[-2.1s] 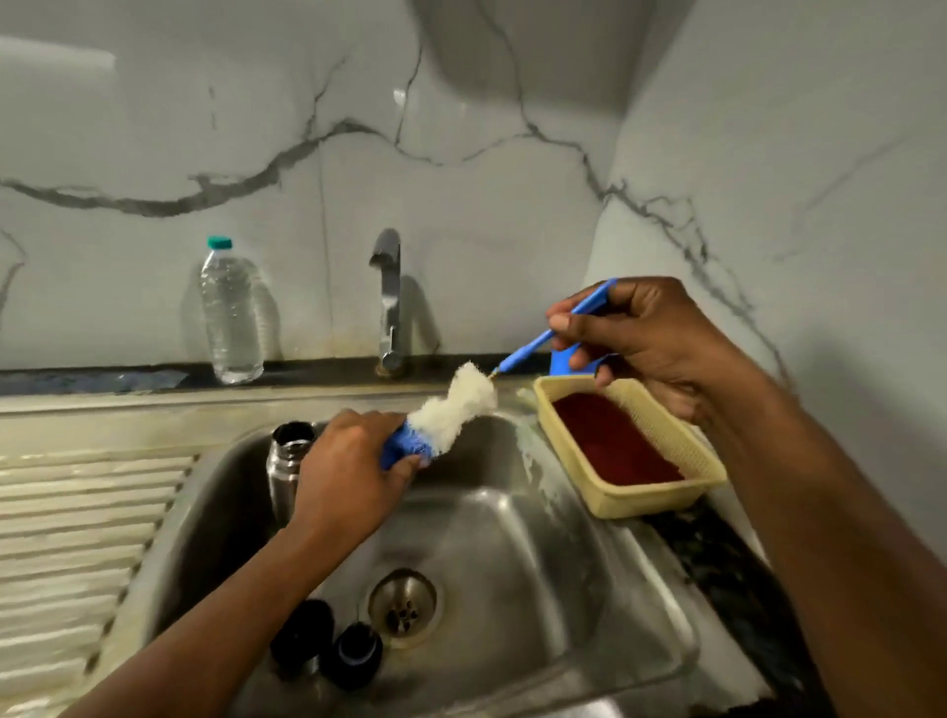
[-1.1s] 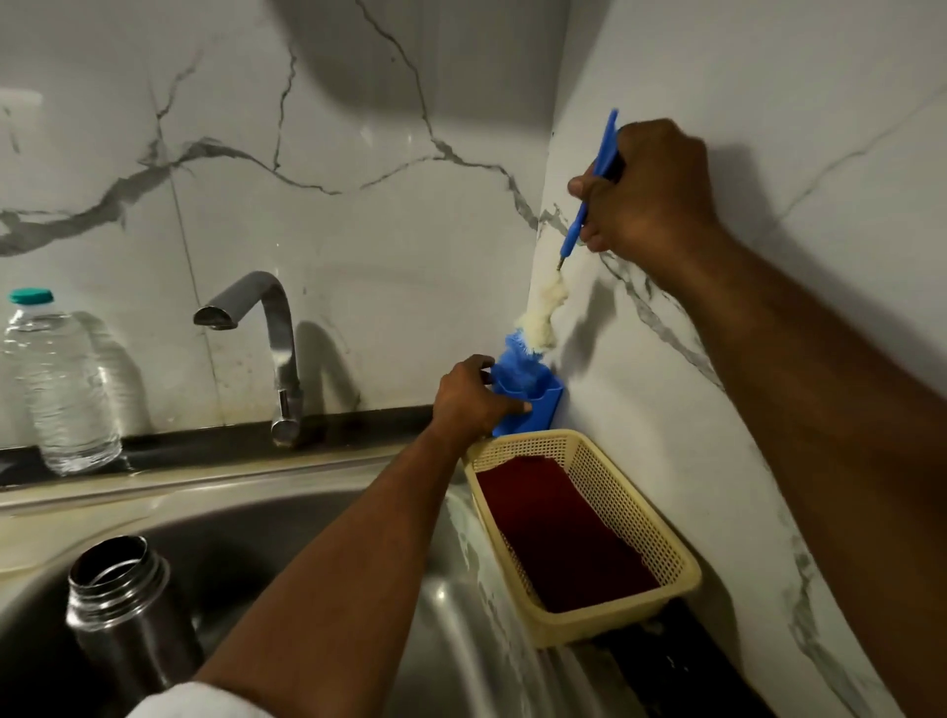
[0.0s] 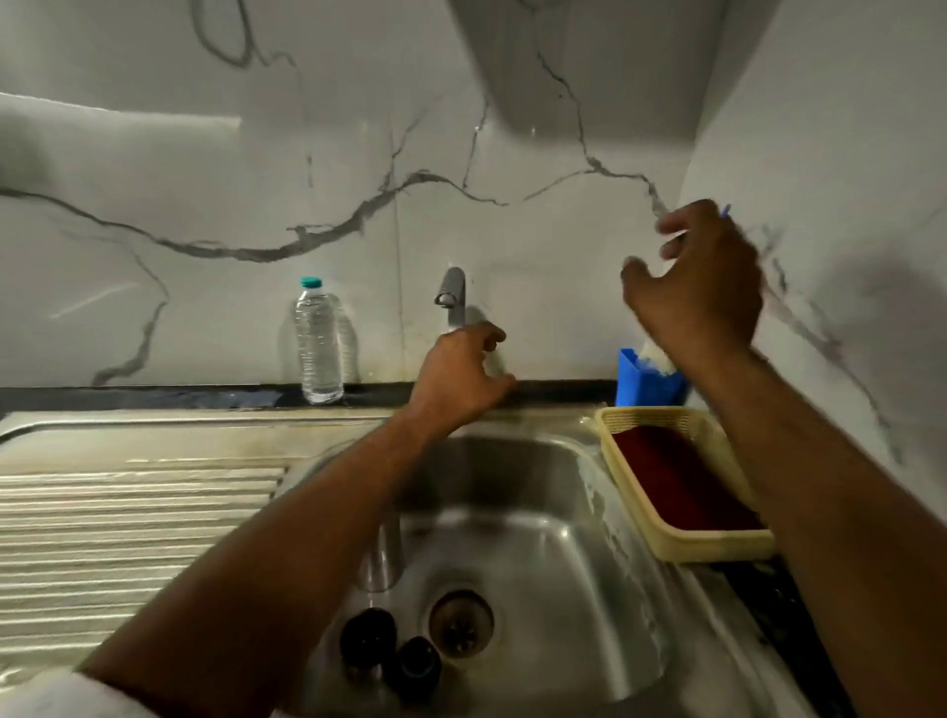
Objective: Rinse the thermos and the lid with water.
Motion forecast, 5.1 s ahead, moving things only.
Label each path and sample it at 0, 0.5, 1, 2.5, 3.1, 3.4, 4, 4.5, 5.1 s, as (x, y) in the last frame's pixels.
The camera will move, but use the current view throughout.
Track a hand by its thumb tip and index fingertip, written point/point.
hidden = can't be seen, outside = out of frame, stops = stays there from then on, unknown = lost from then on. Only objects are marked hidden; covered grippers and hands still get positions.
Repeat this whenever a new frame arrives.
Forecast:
steel thermos: (382, 551) (382, 551) (382, 551) (441, 466) (447, 472) (460, 445) (443, 447) (448, 439) (428, 406)
left hand: (514, 375)/(501, 334) (459, 361)/(460, 345) (457, 353)/(456, 356) (437, 448)/(420, 412) (443, 407)/(442, 402) (448, 403)/(441, 397) (432, 374)/(428, 376) (453, 376)/(435, 370) (429, 358)/(415, 349)
right hand: (627, 258)/(662, 226) (465, 440)/(479, 429) (471, 453)/(484, 437) (422, 499)/(446, 444) (427, 464)/(439, 442) (445, 478)/(489, 426) (430, 496)/(452, 455) (434, 488)/(460, 432) (417, 460)/(450, 398)

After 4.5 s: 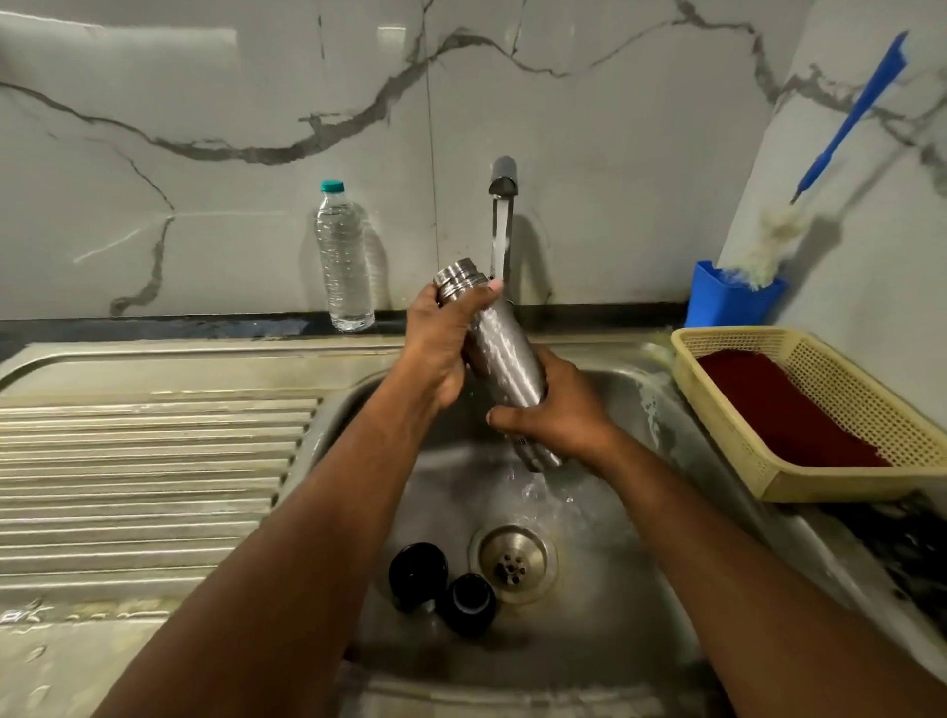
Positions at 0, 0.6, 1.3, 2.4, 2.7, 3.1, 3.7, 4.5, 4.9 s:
steel thermos: (505, 363) (482, 323) (488, 335) (470, 368) (475, 381) (484, 382) (481, 375) (481, 366) (486, 354)
left hand: (504, 291)/(480, 288) (476, 269)/(456, 261) (471, 293)/(429, 305) (499, 417)/(479, 369) (492, 427)/(482, 381) (511, 414)/(492, 369) (509, 407)/(491, 356) (503, 404)/(479, 343) (488, 381)/(485, 328)
right hand: (485, 420)/(510, 359) (464, 390)/(498, 320) (514, 398)/(524, 331) (456, 342)/(489, 268) (452, 339)/(471, 286) (479, 308)/(478, 280) (481, 298)/(493, 261) (478, 304)/(503, 265) (526, 396)/(509, 335)

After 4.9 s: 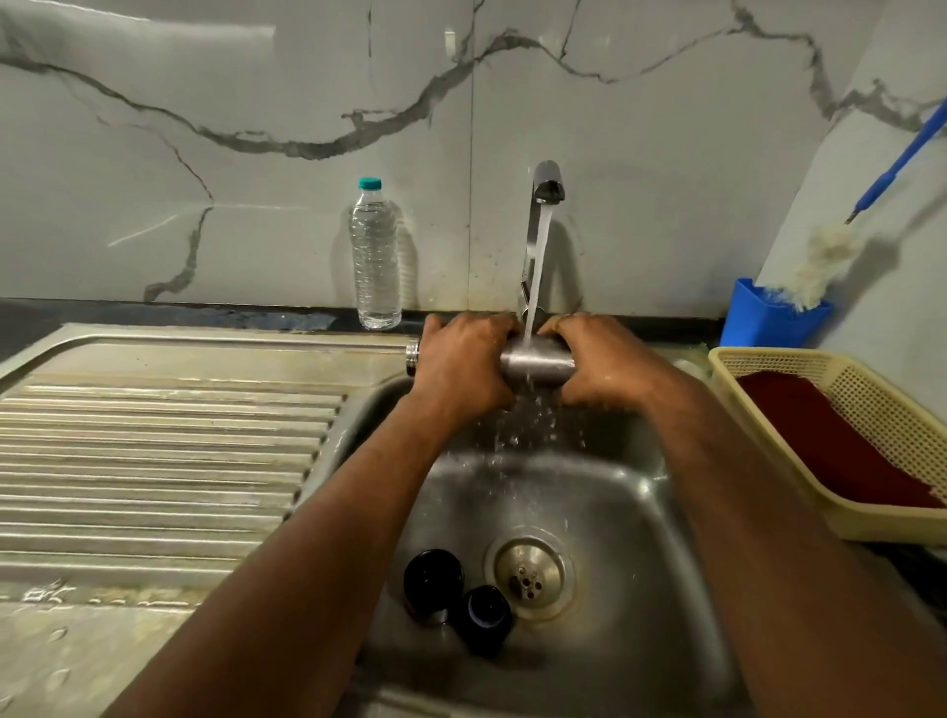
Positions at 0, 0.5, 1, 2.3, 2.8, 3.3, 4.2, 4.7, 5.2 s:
steel thermos: (518, 361) (550, 360) (553, 409) (558, 403) (515, 342) (494, 324) (490, 305) (503, 313) (484, 313)
left hand: (516, 388)/(516, 334) (522, 317)/(508, 295) (532, 297)/(541, 295) (544, 296)/(553, 286) (493, 254)/(482, 241) (500, 266)/(447, 276) (492, 257)/(442, 235) (516, 284)/(474, 248) (488, 265)/(442, 239)
right hand: (555, 406)/(539, 342) (557, 418)/(563, 356) (510, 396)/(515, 364) (507, 393)/(523, 360) (487, 394)/(521, 337) (507, 383)/(551, 317) (486, 381)/(541, 339) (489, 399)/(537, 353) (473, 396)/(524, 350)

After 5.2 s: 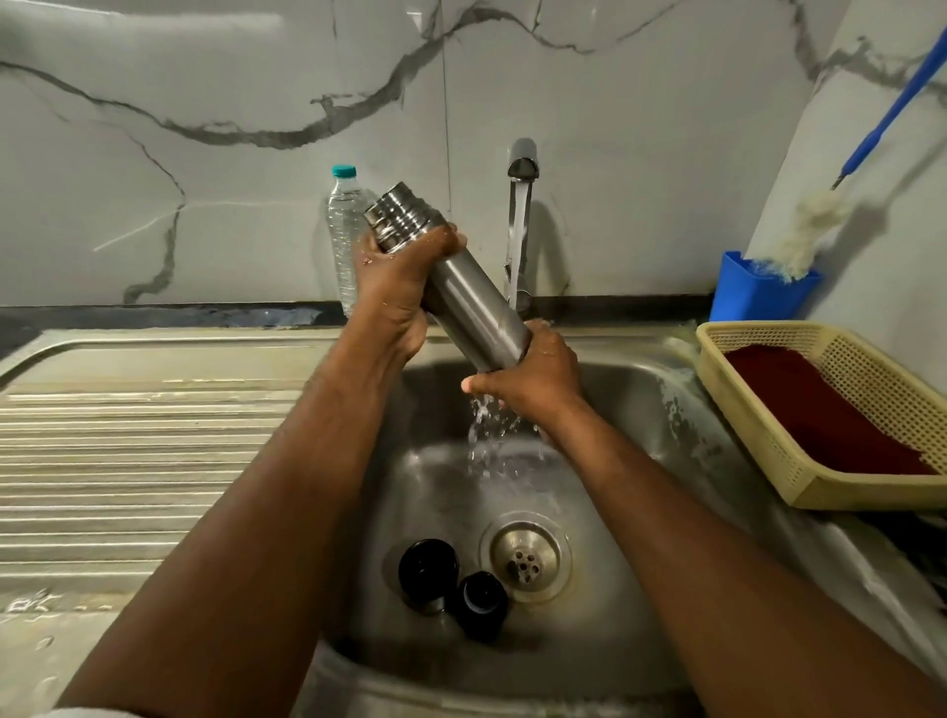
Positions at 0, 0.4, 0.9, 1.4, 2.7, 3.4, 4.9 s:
steel thermos: (466, 299) (521, 360) (523, 342) (525, 388) (513, 319) (506, 380) (512, 352)
left hand: (465, 250)/(419, 225) (538, 296)/(507, 268) (548, 254)/(527, 253) (536, 330)/(513, 303) (500, 421)/(485, 387) (478, 305)/(457, 271) (481, 437)/(494, 399)
right hand: (459, 384)/(510, 335) (497, 418)/(503, 371) (485, 389)/(523, 343) (483, 382)/(514, 352) (517, 331)/(579, 245) (480, 392)/(500, 321) (474, 364)/(517, 310)

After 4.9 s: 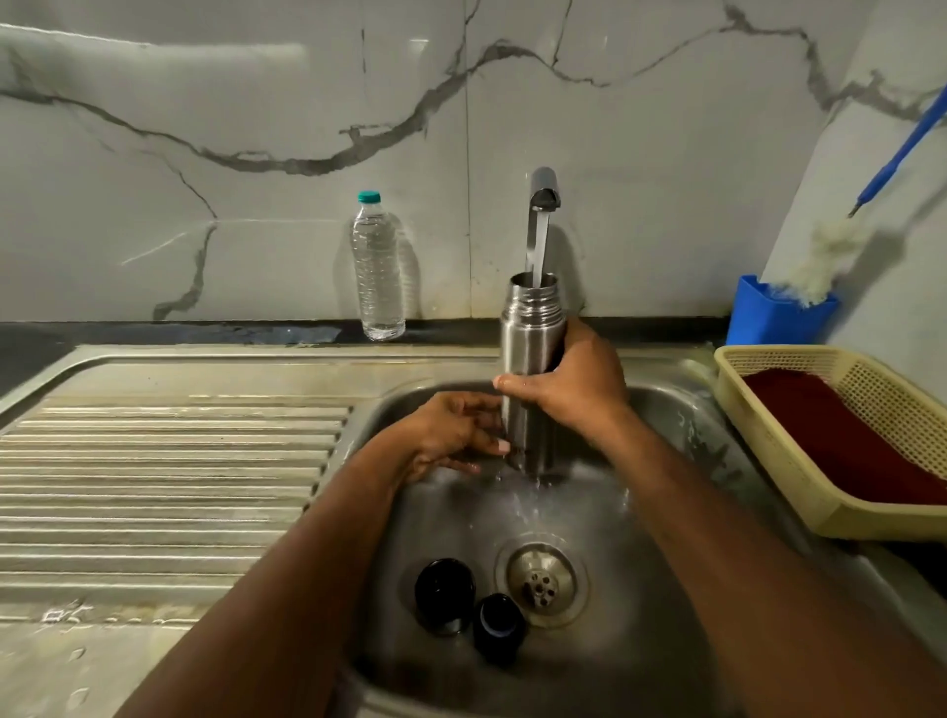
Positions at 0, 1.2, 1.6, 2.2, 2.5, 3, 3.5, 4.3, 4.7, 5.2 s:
steel thermos: (531, 373) (587, 344) (604, 334) (537, 414) (538, 385) (529, 380) (508, 364) (487, 358) (515, 376) (520, 380)
left hand: (499, 457)/(512, 419) (450, 402)/(463, 381) (474, 429)/(488, 392) (528, 347)/(518, 322) (556, 326)/(533, 299) (554, 306)/(532, 298) (504, 273)/(486, 267) (430, 319)/(420, 342) (517, 443)/(485, 399) (541, 398)/(508, 349)
right hand: (494, 384)/(536, 332) (549, 393)/(514, 341) (568, 381)/(532, 332) (504, 412)/(513, 369) (502, 424)/(525, 367) (488, 410)/(529, 359) (490, 426)/(515, 400) (548, 347)/(558, 336) (510, 330)/(567, 282) (496, 334)/(553, 267)

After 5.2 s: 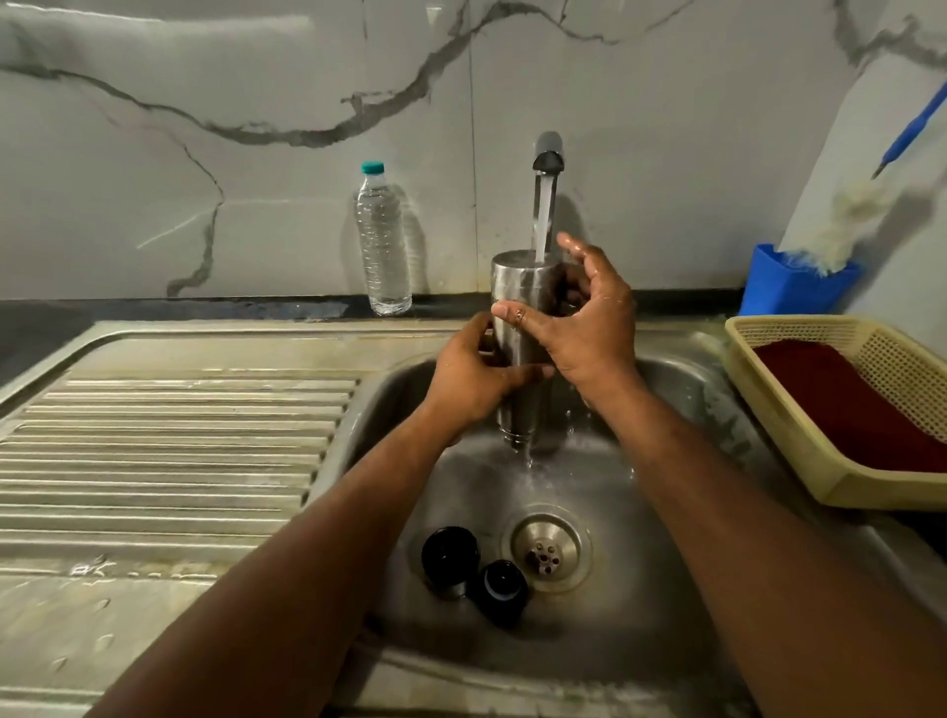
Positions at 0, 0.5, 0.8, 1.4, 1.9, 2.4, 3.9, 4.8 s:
steel thermos: (524, 351) (457, 302) (385, 290) (255, 308) (242, 312) stops
steel thermos lid with black lining: (450, 561) (450, 561) (450, 561) (450, 561) (450, 561) (450, 561) (508, 444) (525, 343)
left hand: (545, 369)/(513, 321) (480, 335)/(440, 277) (403, 335)/(368, 266) (256, 347)/(243, 283) (248, 353)/(227, 278) (212, 312)/(142, 220) (489, 480)/(484, 437) (515, 331)/(517, 327)
right hand: (499, 304)/(558, 236) (464, 313)/(479, 286) (407, 307)/(417, 266) (268, 312)/(281, 266) (256, 320)/(268, 273) (275, 322)/(300, 273) (518, 436)/(519, 445) (537, 347)/(533, 348)

